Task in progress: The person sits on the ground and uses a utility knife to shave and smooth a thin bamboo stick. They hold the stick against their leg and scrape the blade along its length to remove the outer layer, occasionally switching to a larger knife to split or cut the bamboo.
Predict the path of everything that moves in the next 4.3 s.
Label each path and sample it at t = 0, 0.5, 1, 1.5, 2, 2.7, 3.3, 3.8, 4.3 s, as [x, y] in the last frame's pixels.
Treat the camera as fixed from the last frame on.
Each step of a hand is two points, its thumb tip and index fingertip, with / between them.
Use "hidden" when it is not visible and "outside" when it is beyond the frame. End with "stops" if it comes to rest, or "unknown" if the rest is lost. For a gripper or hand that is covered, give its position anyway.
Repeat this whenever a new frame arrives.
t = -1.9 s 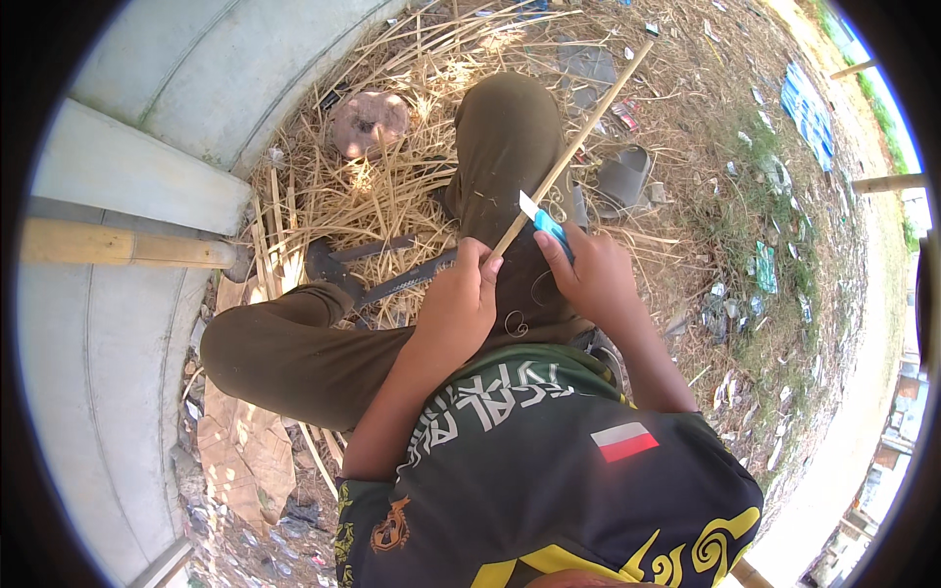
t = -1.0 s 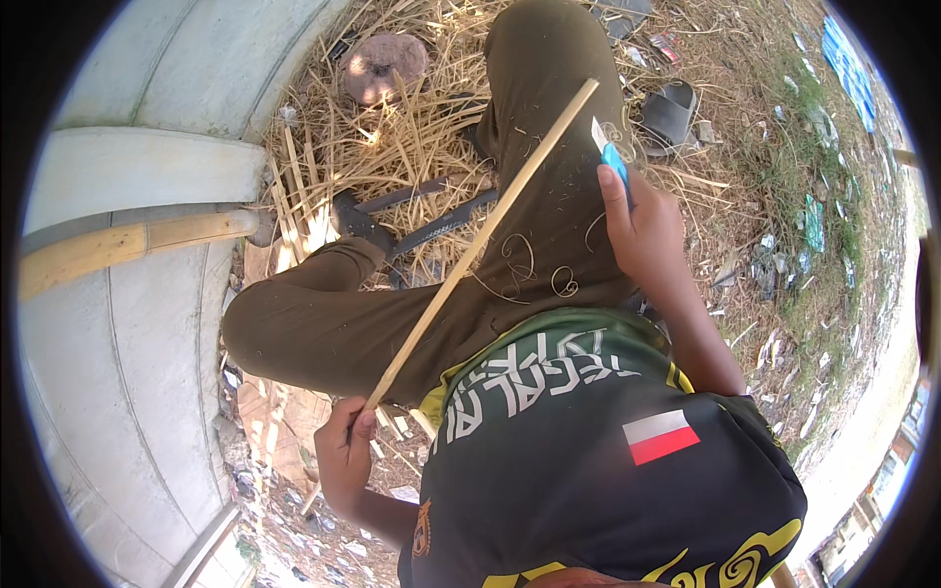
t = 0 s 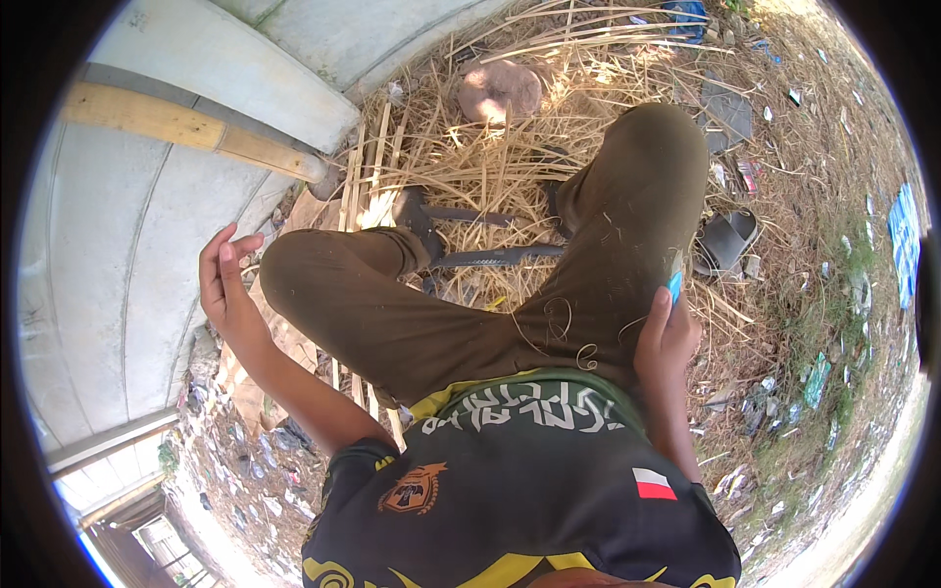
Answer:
blue utility knife: [675, 287] [675, 283] [676, 280] [679, 276] [681, 279] [677, 278] [689, 267] [491, 222] [533, 270]
long flat bamboo strip with a node: hidden hidden hidden hidden hidden [272, 345] [200, 254] [356, 226] [399, 222]
left hand: [227, 245]/[227, 225] [385, 342]/[384, 350] [385, 341]/[388, 348] [401, 338]/[405, 346] [383, 340]/[387, 348] [251, 415]/[250, 421] [171, 426]/[169, 426] [304, 285]/[299, 297] [334, 284]/[328, 300]
right hand: [659, 287]/[656, 306] [659, 284]/[659, 308] [662, 283]/[662, 305] [666, 280]/[663, 292] [668, 279]/[664, 294] [666, 278]/[663, 293] [674, 274]/[668, 292] [504, 235]/[516, 222] [520, 232]/[524, 222]

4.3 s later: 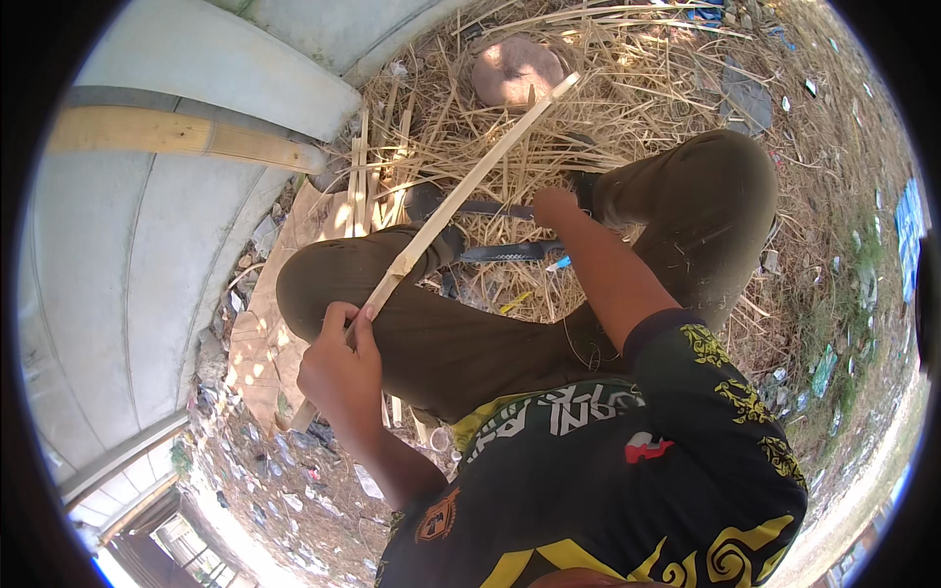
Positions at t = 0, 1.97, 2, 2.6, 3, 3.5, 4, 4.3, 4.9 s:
long flat bamboo strip with a node: [428, 234] [389, 235] [398, 235] [451, 261] [415, 263] [414, 67] outside outside outside
large dark-bladed knife: [503, 209] [491, 104] [498, 103] [487, 102] [490, 99] [491, 95] [521, 9] [517, 93] [522, 75]
left hand: [361, 309]/[356, 325] [294, 345]/[263, 351] [302, 345]/[267, 347] [379, 363]/[305, 334] outside/[207, 586] unknown
right hand: [540, 223]/[543, 211] [476, 121]/[464, 146] [476, 123]/[463, 146] [453, 120]/[462, 135] [451, 115]/[462, 127] [495, 135]/[509, 152] [508, 59]/[512, 72] [507, 126]/[522, 130] [518, 114]/[531, 110]

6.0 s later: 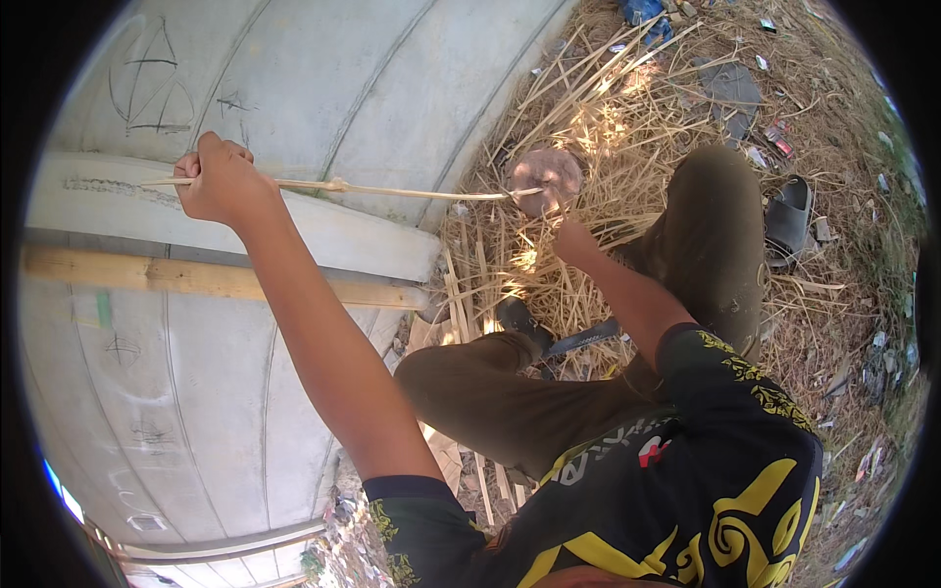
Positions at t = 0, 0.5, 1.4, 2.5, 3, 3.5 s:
long flat bamboo strip with a node: [365, 190] [361, 182] [351, 202] [354, 195] [352, 207] [395, 328]
large dark-bladed knife: [556, 198] [516, 187] [527, 187] [546, 200] [558, 224] [555, 166]
left hand: [207, 141]/[192, 182] [202, 152]/[187, 191] [201, 179]/[189, 220] [206, 168]/[193, 212] [211, 176]/[195, 227] [234, 457]/[267, 475]
right hand: [546, 229]/[555, 229] [522, 207]/[529, 207] [531, 214]/[543, 212] [546, 229]/[558, 228] [557, 259]/[569, 261] [527, 190]/[532, 207]

